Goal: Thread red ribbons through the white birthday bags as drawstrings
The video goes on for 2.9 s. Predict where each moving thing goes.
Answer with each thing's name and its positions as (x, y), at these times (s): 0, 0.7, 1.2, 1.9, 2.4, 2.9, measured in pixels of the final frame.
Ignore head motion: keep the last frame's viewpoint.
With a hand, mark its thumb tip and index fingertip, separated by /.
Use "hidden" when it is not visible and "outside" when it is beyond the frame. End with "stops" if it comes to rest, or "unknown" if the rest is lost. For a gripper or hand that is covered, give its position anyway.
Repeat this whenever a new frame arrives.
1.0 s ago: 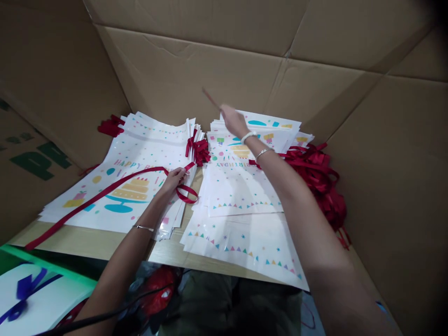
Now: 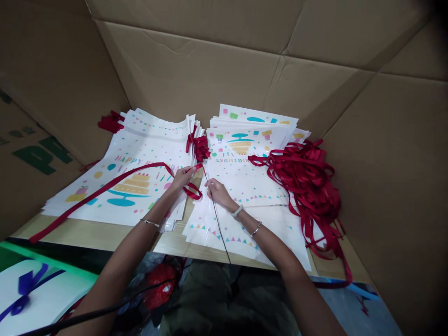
thin metal threading rod: (217, 217) (220, 218) (224, 219) (228, 217) (220, 223) hidden
right hand: (208, 184)/(206, 187) (206, 185)/(204, 189) (206, 186)/(205, 190) (205, 182)/(204, 188) (203, 182)/(203, 188) (217, 177)/(216, 180)

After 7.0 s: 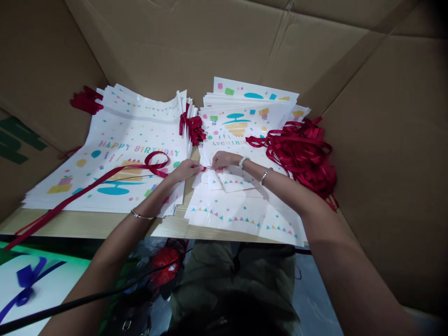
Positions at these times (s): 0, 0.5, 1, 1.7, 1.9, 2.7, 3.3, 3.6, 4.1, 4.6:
long red ribbon: (119, 169) (121, 172) (121, 179) (127, 179) (129, 179) (147, 176) (158, 168) (157, 167) (161, 162) (161, 163)
thin metal threading rod: (161, 175) (153, 179) (139, 183) (144, 184) (143, 181) (143, 175) (145, 178) (144, 179) (145, 166) (150, 170)
left hand: (203, 168)/(197, 174) (208, 170)/(200, 175) (208, 171)/(204, 176) (208, 172)/(203, 177) (208, 172)/(203, 176) (209, 170)/(205, 173) (214, 172)/(205, 175) (206, 172)/(199, 174) stops
right hand: (223, 163)/(222, 167) (213, 169)/(217, 171) (215, 169)/(217, 173) (218, 170)/(216, 174) (218, 170)/(216, 174) (214, 172)/(213, 168) (214, 175)/(210, 166) (214, 176)/(210, 166) (214, 173)/(213, 156) (214, 173)/(210, 154)

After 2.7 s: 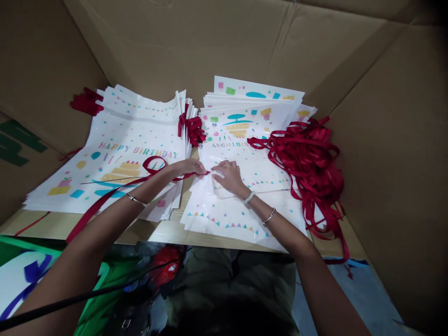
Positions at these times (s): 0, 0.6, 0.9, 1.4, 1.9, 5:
long red ribbon: (143, 179) (155, 170) (153, 169) (158, 165) (158, 166) (152, 167)
thin metal threading rod: (140, 177) (142, 180) (141, 182) (143, 169) (148, 173) (168, 175)
left hand: (207, 173)/(203, 175) (212, 175)/(203, 177) (204, 175)/(198, 177) (205, 173)/(201, 174) (208, 174)/(203, 174) (158, 170)/(149, 174)
right hand: (213, 175)/(211, 170) (213, 178)/(209, 169) (213, 179)/(209, 169) (212, 177)/(211, 158) (213, 176)/(209, 157) (216, 176)/(211, 169)

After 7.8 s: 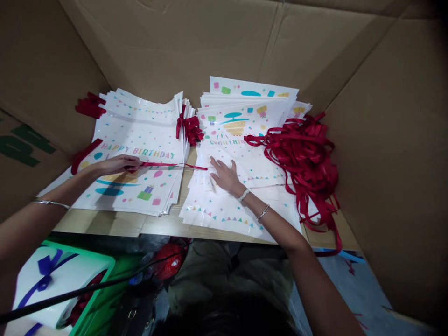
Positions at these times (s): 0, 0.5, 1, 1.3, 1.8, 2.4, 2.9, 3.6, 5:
long red ribbon: hidden hidden (160, 168) (149, 166) (154, 159) (152, 162) (161, 159) (141, 167) (153, 190)
white birthday bag: (240, 161) (242, 159) (236, 159) (236, 160) (236, 160) (236, 160) (233, 160) (231, 155) (219, 197)
right hand: (213, 172)/(211, 157) (215, 172)/(215, 157) (200, 169)/(199, 155) (199, 169)/(202, 154) (198, 169)/(200, 154) (197, 169)/(199, 154) (260, 168)/(258, 162) (283, 175)/(281, 177) unknown

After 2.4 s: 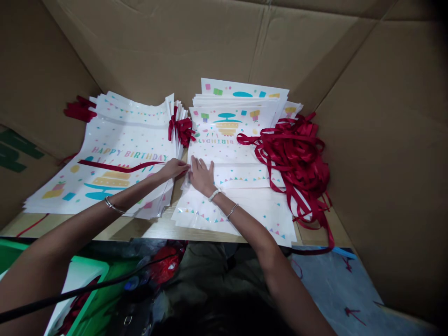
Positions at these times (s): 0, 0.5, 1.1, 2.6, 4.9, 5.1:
long red ribbon: (143, 165) (152, 162) (131, 170) (146, 193) (258, 147) hidden
white birthday bag: (229, 161) (225, 161) (222, 157) (212, 199) (175, 195) (179, 205)
left hand: (190, 167)/(185, 172) (194, 190)/(201, 175) (173, 146)/(171, 150) (178, 150)/(166, 151) (153, 150)/(137, 147) (185, 134)/(183, 133)
right hand: (190, 171)/(192, 156) (252, 168)/(251, 163) (275, 175)/(274, 177) unknown

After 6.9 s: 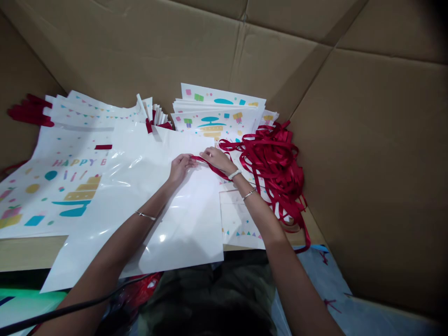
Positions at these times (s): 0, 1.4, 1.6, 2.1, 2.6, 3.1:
long red ribbon: (214, 168) (230, 161) (207, 154) (232, 180) (230, 179) (235, 183)
thin metal threading rod: (202, 159) hidden (204, 153) (217, 159) (213, 138) (220, 143)
white birthday bag: (147, 205) (147, 205) (144, 204) (145, 181) (136, 188) (142, 186)
left hand: (191, 153)/(191, 157) (195, 157)/(196, 163) (205, 167)/(204, 163) (199, 178)/(201, 174) (215, 166)/(212, 168) (223, 164)/(218, 166)

